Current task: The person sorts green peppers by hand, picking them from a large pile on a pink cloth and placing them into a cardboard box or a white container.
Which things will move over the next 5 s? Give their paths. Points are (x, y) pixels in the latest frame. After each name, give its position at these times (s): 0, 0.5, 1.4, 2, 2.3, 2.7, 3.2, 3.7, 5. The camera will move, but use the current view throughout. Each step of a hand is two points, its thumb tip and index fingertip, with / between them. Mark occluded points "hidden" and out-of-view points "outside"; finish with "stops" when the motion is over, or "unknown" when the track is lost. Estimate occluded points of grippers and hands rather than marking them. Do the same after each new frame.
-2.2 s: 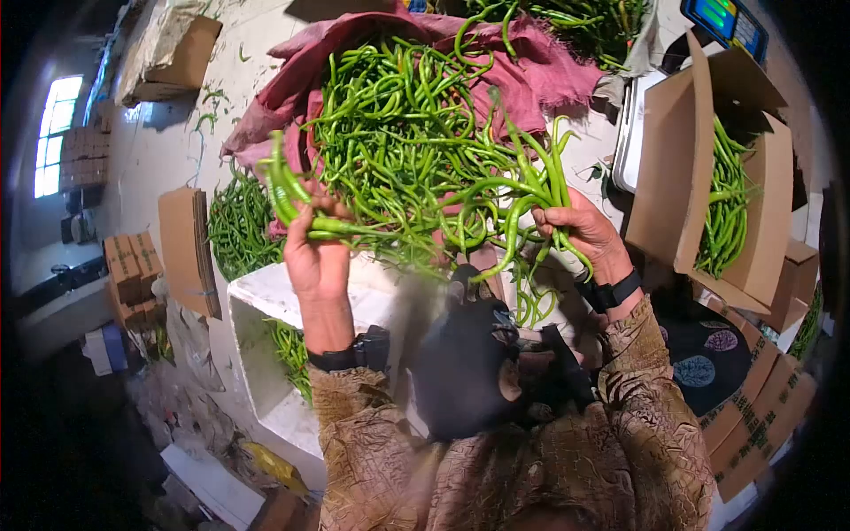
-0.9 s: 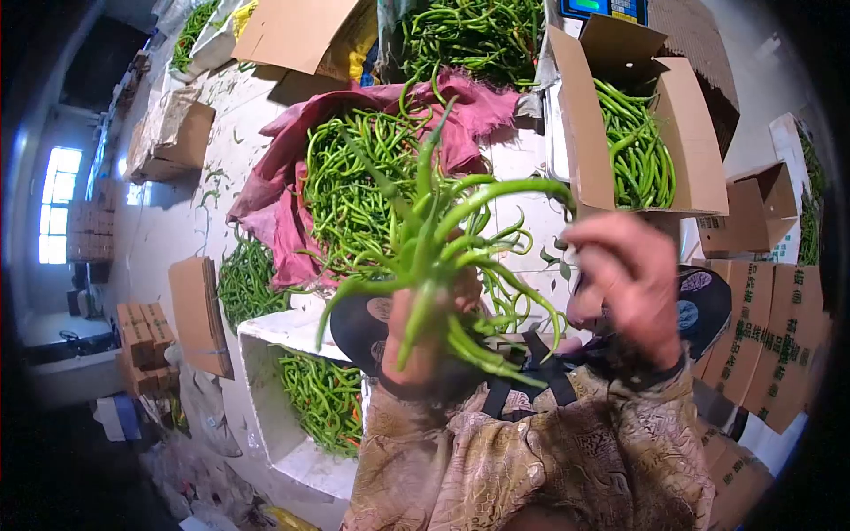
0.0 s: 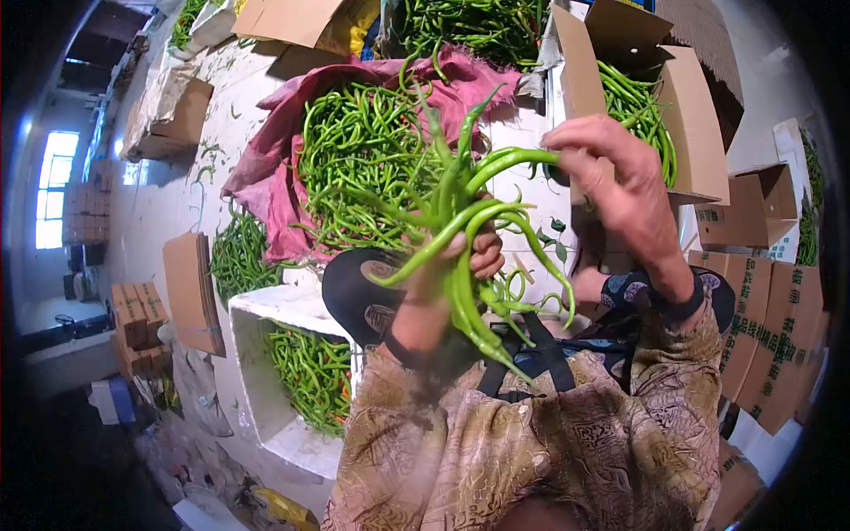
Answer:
bunch of long green peppers: (452, 232) (482, 230) (477, 213) (470, 205) (450, 205) (442, 208) (416, 156) (465, 207) (439, 206)
long green pepper: (518, 157) (576, 66) hidden hidden hidden hidden hidden hidden hidden
curved green pepper: hidden hidden hidden (502, 224) (583, 196) (608, 157) hidden hidden hidden
left hand: (455, 239)/(486, 199) (489, 240)/(500, 207) (467, 229)/(501, 192) (491, 224)/(492, 199) (464, 215)/(465, 179) (443, 201)/(446, 189) (431, 212)/(445, 188) (485, 225)/(487, 198) (445, 203)/(448, 184)
right hand: (562, 164)/(553, 144) (579, 105)/(568, 106) (580, 212)/(569, 195) (505, 250)/(515, 233) (588, 185)/(572, 187) (611, 128)/(609, 120) (369, 257)/(362, 248) (471, 211)/(487, 205) (580, 143)/(564, 145)

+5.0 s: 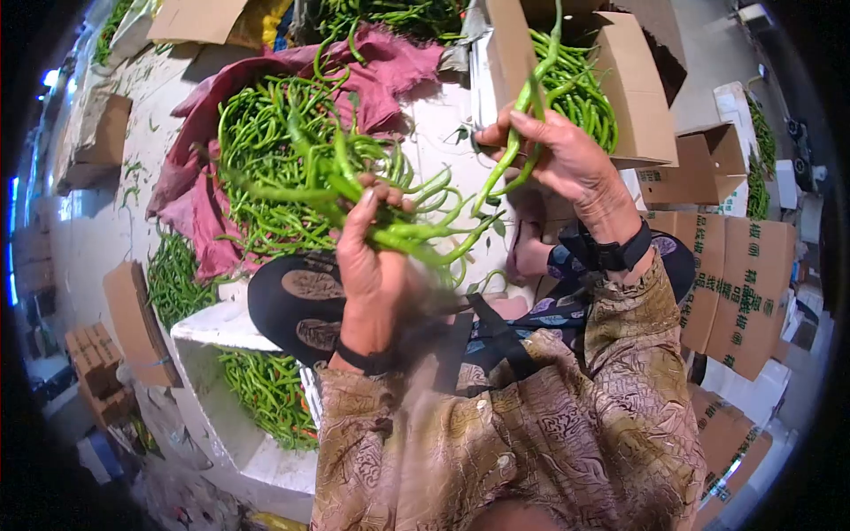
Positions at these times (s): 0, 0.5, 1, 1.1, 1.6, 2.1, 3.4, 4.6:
bunch of long green peppers: (359, 202) (384, 193) (397, 180) (401, 177) (397, 209) (414, 210) (378, 189) (343, 204)
pair of long green peppers: (523, 126) (654, 59) hidden hidden hidden hidden hidden hidden
few curved green peppers: hidden hidden hidden hidden (474, 169) (481, 162) (512, 182) (526, 180)
left hand: (365, 198)/(366, 175) (402, 204)/(398, 179) (425, 202)/(424, 179) (431, 207)/(434, 187) (411, 257)/(429, 245) (434, 216)/(449, 182) (406, 191)/(399, 161) (372, 190)/(360, 177)
right hand: (516, 113)/(498, 117) (643, 43)/(622, 36) (609, 57)/(598, 54) (576, 76)/(560, 58) (474, 212)/(435, 194) (488, 179)/(446, 165) (494, 179)/(469, 180) (508, 161)/(489, 151)

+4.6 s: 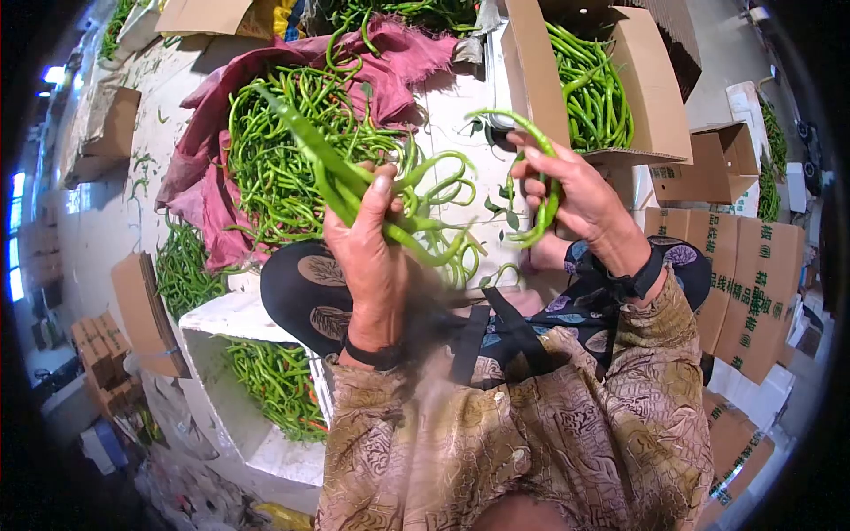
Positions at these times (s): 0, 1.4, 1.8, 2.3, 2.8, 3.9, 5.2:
bunch of long green peppers: (359, 192) (435, 160) (442, 155) (429, 160) (445, 184) (460, 187) (473, 186)
few curved green peppers: (545, 173) (579, 19) hidden hidden hidden hidden hidden
left hand: (389, 178)/(376, 166) (463, 182)/(448, 166) (471, 183)/(459, 170) (460, 177)/(452, 170) (448, 185)/(460, 161) (467, 182)/(467, 170) (462, 186)/(451, 147)
right hand: (527, 152)/(508, 142) (586, 44)/(599, 20) (605, 43)/(608, 27) (580, 58)/(556, 49) (528, 143)/(506, 124) (518, 231)/(503, 214) (478, 219)/(463, 168)

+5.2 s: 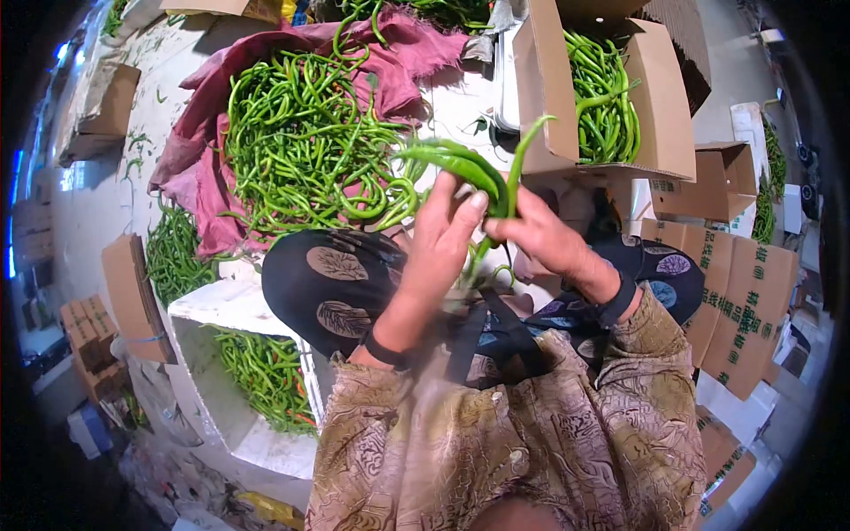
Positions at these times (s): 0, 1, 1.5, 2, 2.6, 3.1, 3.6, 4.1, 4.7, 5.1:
bunch of long green peppers: (485, 192) (575, 149) (645, 110) (672, 107) (589, 40) hidden hidden hidden hidden hidden
bunch of large green peppers: hidden hidden hidden hidden hidden hidden (409, 197) (409, 197) (409, 197) (428, 192)
left hand: (475, 193)/(464, 150) (485, 199)/(491, 185) (499, 205)/(503, 188) (509, 206)/(510, 190) (369, 196)/(380, 170) (323, 223)/(327, 218) (287, 208)/(284, 206) (371, 214)/(370, 196) (334, 197)/(334, 181) (387, 172)/(391, 164)
right hand: (487, 226)/(475, 172) (590, 145)/(526, 131) (662, 104)/(605, 73) (685, 84)/(650, 62) (587, 48)/(599, 27) (576, 67)/(582, 42) (449, 218)/(445, 201) (435, 210)/(435, 210) (448, 194)/(439, 188) (432, 194)/(434, 198)

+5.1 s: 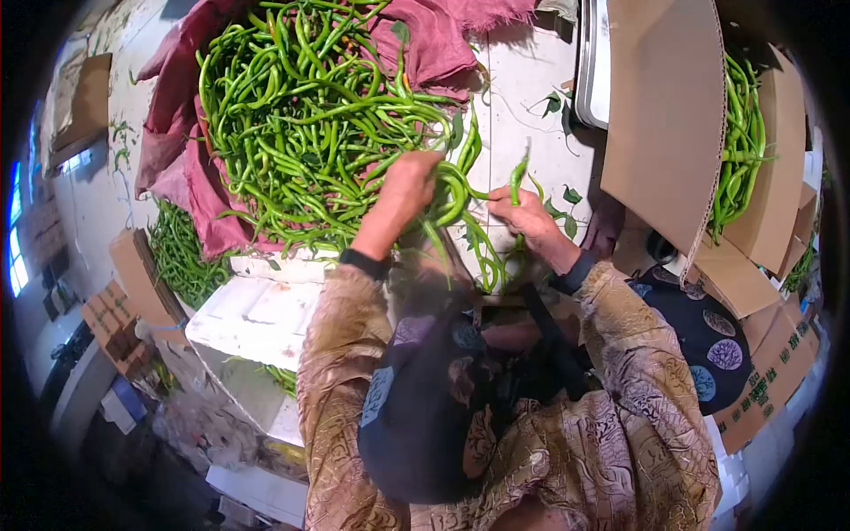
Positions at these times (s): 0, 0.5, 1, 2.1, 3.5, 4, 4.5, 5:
bunch of large green peppers: (478, 189) (463, 190) (481, 166) (479, 170) (576, 145) (582, 146) (580, 150) (594, 150)
handful of small green peppers: (486, 259) (486, 259) (486, 259) (486, 259) (496, 256) (501, 241) (499, 224) (485, 190)
left hand: (428, 175)/(434, 163) (437, 191)/(434, 170) (459, 184)/(449, 155) (429, 178)/(441, 166) (476, 225)/(488, 215) (497, 238)/(511, 231) (510, 236)/(520, 229) (447, 204)/(446, 193)
right hand: (487, 205)/(487, 204) (463, 205)/(452, 190) (497, 170)/(476, 150) (498, 176)/(482, 155) (565, 163)/(561, 162) (566, 171)/(562, 161) (563, 174)/(556, 155) (582, 170)/(576, 157)

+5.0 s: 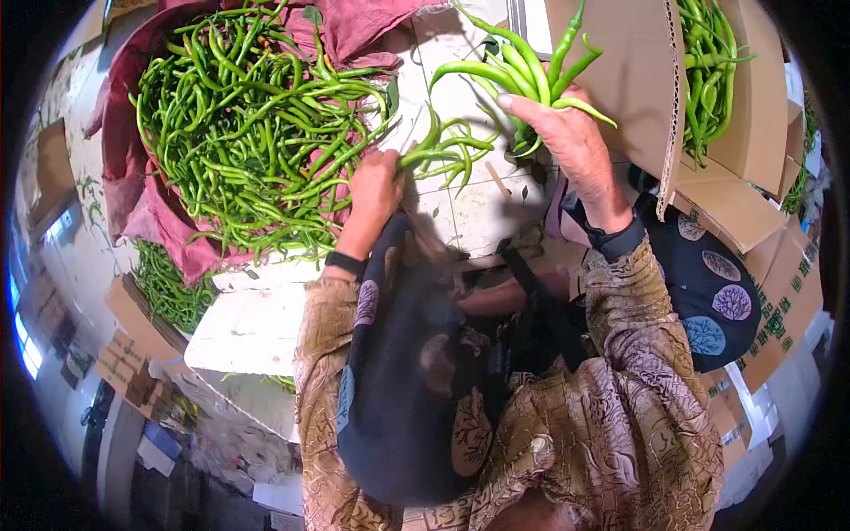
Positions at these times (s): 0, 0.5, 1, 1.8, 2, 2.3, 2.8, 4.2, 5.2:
bunch of large green peppers: (534, 82) (540, 75) (530, 86) (477, 211) (558, 343) (613, 398) (799, 386) hidden hidden
handful of small green peppers: (436, 153) (474, 140) (433, 127) hidden hidden hidden hidden hidden hidden
hook-shaped green pepper: hidden hidden hidden hidden hidden (434, 201) (344, 228) hidden hidden
long curled green pepper: hidden hidden hidden hidden hidden hidden hidden (820, 195) (806, 133)
left hand: (396, 176)/(392, 164) (473, 171)/(460, 120) (424, 147)/(416, 124) (257, 458)/(235, 448) (387, 513)/(359, 494) (568, 441)/(561, 394) (433, 504)/(442, 439) unknown
right hand: (514, 105)/(506, 93) (537, 122)/(517, 96) (523, 121)/(502, 99) (481, 247)/(474, 228) (508, 394)/(491, 333) (560, 428)/(561, 375) unknown

